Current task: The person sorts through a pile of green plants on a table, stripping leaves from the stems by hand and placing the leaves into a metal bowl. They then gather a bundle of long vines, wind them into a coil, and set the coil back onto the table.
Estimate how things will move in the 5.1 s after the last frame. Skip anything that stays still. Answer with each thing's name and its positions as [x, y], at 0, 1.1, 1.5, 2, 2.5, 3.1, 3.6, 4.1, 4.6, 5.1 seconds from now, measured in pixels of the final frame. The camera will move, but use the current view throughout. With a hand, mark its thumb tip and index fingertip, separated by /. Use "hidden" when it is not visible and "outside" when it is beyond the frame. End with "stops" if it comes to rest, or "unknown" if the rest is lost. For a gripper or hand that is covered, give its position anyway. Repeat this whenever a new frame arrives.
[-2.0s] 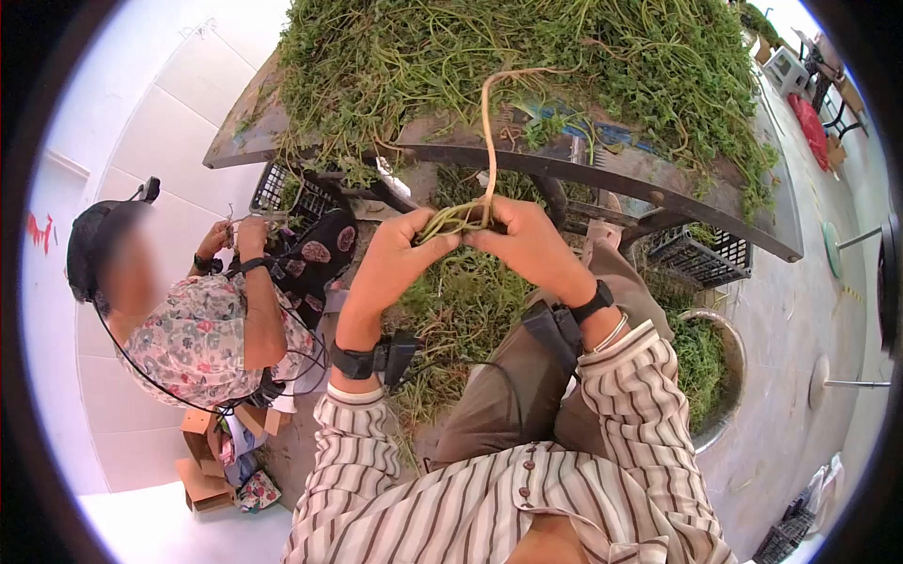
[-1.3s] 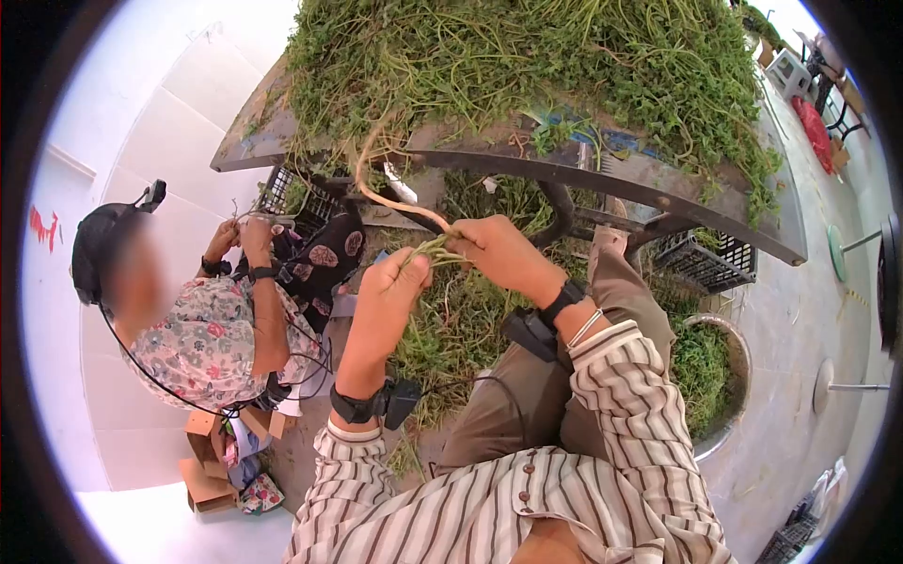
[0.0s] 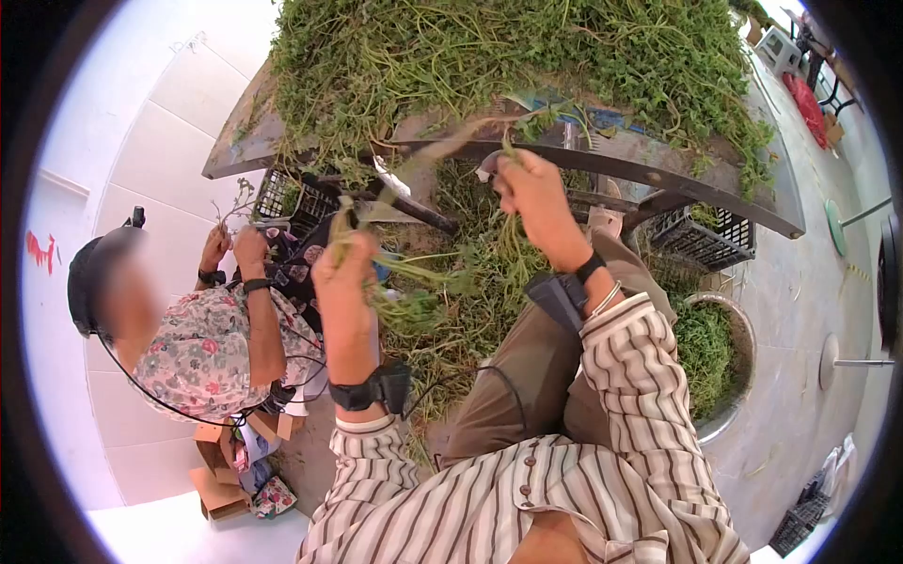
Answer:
bunch of green stems: [370, 258] [403, 272] [312, 276] [348, 264] [445, 236] [363, 234] [374, 233] [373, 241] [378, 246] [387, 246]
long pale root: [437, 151] [418, 130] [384, 174] [429, 253] hidden hidden hidden hidden hidden hidden
left hand: [359, 233]/[364, 240] [415, 276]/[418, 275] [296, 272]/[311, 269] [342, 251]/[356, 254] [471, 242]/[471, 223] [359, 223]/[367, 221] [352, 212]/[361, 202] [369, 223]/[381, 215] [350, 232]/[365, 222] [376, 231]/[393, 225]
right hand: [501, 160]/[489, 168] [433, 196]/[434, 205] [429, 238]/[431, 229] [443, 216]/[439, 219] [443, 199]/[429, 203] [459, 194]/[450, 189] [461, 198]/[456, 193] [420, 271]/[417, 251] [457, 216]/[455, 212] [423, 283]/[431, 269]

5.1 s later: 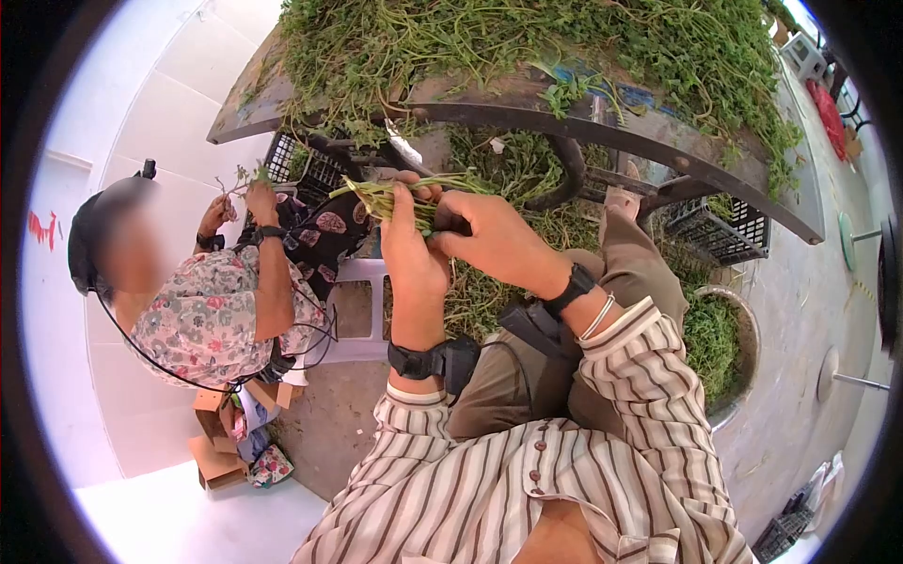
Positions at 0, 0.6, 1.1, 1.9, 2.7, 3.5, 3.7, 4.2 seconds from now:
bunch of green stems: [405, 203] [395, 215] [402, 216] [380, 226] [385, 223] [404, 217] [396, 216] hidden
handful of plucked green leaves: hidden hidden hidden [472, 173] hidden hidden [517, 159] hidden
left hand: [395, 186]/[413, 182] [356, 195]/[374, 194] [378, 192]/[395, 192] [349, 200]/[366, 201] [348, 198]/[364, 196] [378, 193]/[393, 187] [365, 195]/[379, 184] unknown
right hand: [441, 243]/[450, 229] [480, 183]/[480, 189] [455, 211]/[456, 197] [492, 162]/[474, 158] [469, 216]/[464, 217] [516, 159]/[514, 159] [522, 147]/[520, 147] [471, 198]/[476, 194]

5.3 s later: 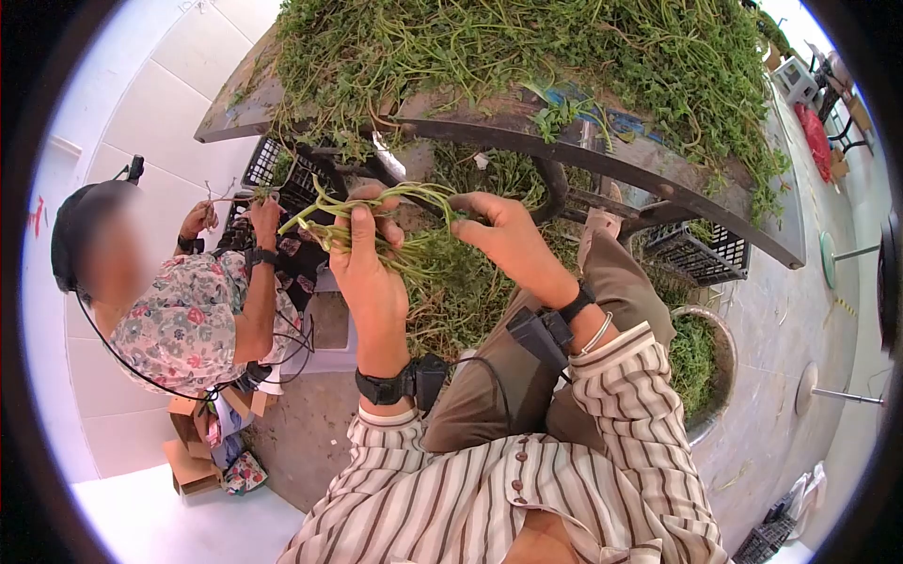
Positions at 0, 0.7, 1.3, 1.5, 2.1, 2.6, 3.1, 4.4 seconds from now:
bunch of green stems: [392, 230] [405, 232] [375, 240] [395, 225] [407, 230] [373, 234] [388, 238] [415, 222]
left hand: [356, 208]/[372, 191] [392, 211]/[407, 209] [341, 216]/[355, 200] [361, 210]/[376, 196] [383, 209]/[399, 201] [328, 214]/[343, 201] [347, 213]/[365, 198] [405, 192]/[424, 191]
right hand: [459, 222]/[457, 211] [479, 222]/[493, 225] [482, 196]/[473, 206] [461, 217]/[458, 222] [494, 201]/[500, 205] [487, 197]/[478, 208] [458, 255]/[446, 230] [484, 214]/[499, 216]

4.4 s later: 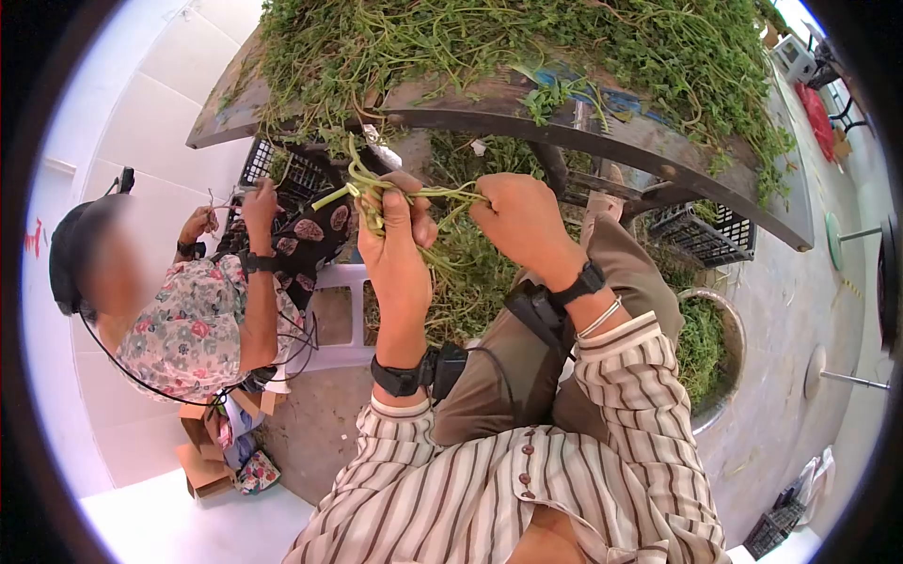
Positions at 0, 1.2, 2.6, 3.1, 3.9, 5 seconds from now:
bunch of green stems: [404, 219] [346, 217] [352, 224] [359, 219] [358, 219] [352, 231]
left hand: [389, 190]/[409, 188] [296, 201]/[314, 190] [297, 209]/[312, 198] [300, 207]/[315, 197] [296, 208]/[312, 196] [291, 222]/[305, 211]
right hand: [476, 205]/[493, 206] [460, 202]/[457, 214] [446, 239]/[439, 235] [434, 250]/[444, 208] [440, 247]/[442, 226] [461, 216]/[449, 208]

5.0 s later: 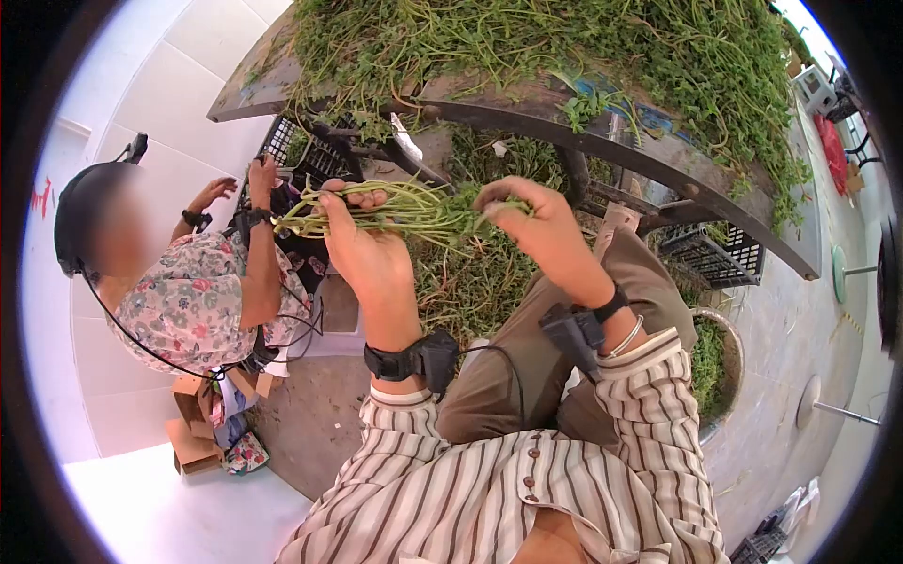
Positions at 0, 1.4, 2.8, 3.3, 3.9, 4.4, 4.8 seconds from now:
bunch of green stems: [384, 211] [397, 228] [380, 253] [405, 229] [416, 230] [450, 206] [443, 206]
handful of plucked green leaves: [502, 209] hidden [528, 225] hidden hidden hidden hidden
left hand: [322, 195]/[337, 186] [341, 207]/[358, 199] [311, 214]/[327, 219] [338, 185]/[354, 189] [354, 188]/[368, 190] [424, 142]/[433, 150] [407, 145]/[420, 154]
right hand: [497, 208]/[486, 199] [472, 257]/[475, 241] [530, 185]/[521, 197] [480, 249]/[464, 212] [455, 265]/[443, 249] [489, 244]/[492, 242] [496, 242]/[492, 220]

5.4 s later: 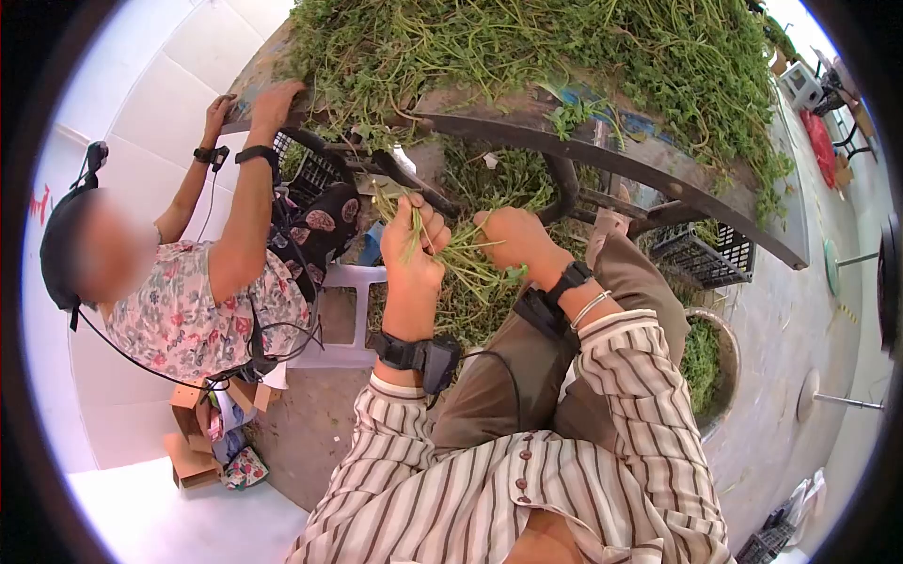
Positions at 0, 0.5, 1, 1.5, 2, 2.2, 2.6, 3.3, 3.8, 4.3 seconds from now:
bunch of green stems: [440, 240] [450, 238] [452, 240] [387, 232] [411, 230] [422, 233] [430, 229] [379, 239] [395, 235] [378, 228]
handful of plucked green leaves: hidden hidden hidden [518, 226] [507, 258] [508, 257] [509, 255] [511, 250] [506, 259] [535, 239]
left hand: [399, 192]/[415, 203] [416, 189]/[433, 199] [408, 187]/[427, 195] [324, 200]/[342, 200] [342, 192]/[363, 194] [358, 191]/[379, 195] [370, 189]/[389, 193] [306, 214]/[326, 214] [327, 205]/[347, 205] [306, 205]/[324, 206]
right hand: [487, 241]/[487, 233] [498, 230]/[501, 223] [524, 210]/[530, 210] [499, 197]/[499, 218] [479, 220]/[476, 243] [478, 228]/[474, 239] [490, 222]/[481, 219] [501, 230]/[480, 223] [488, 237]/[476, 242] [521, 204]/[518, 212]

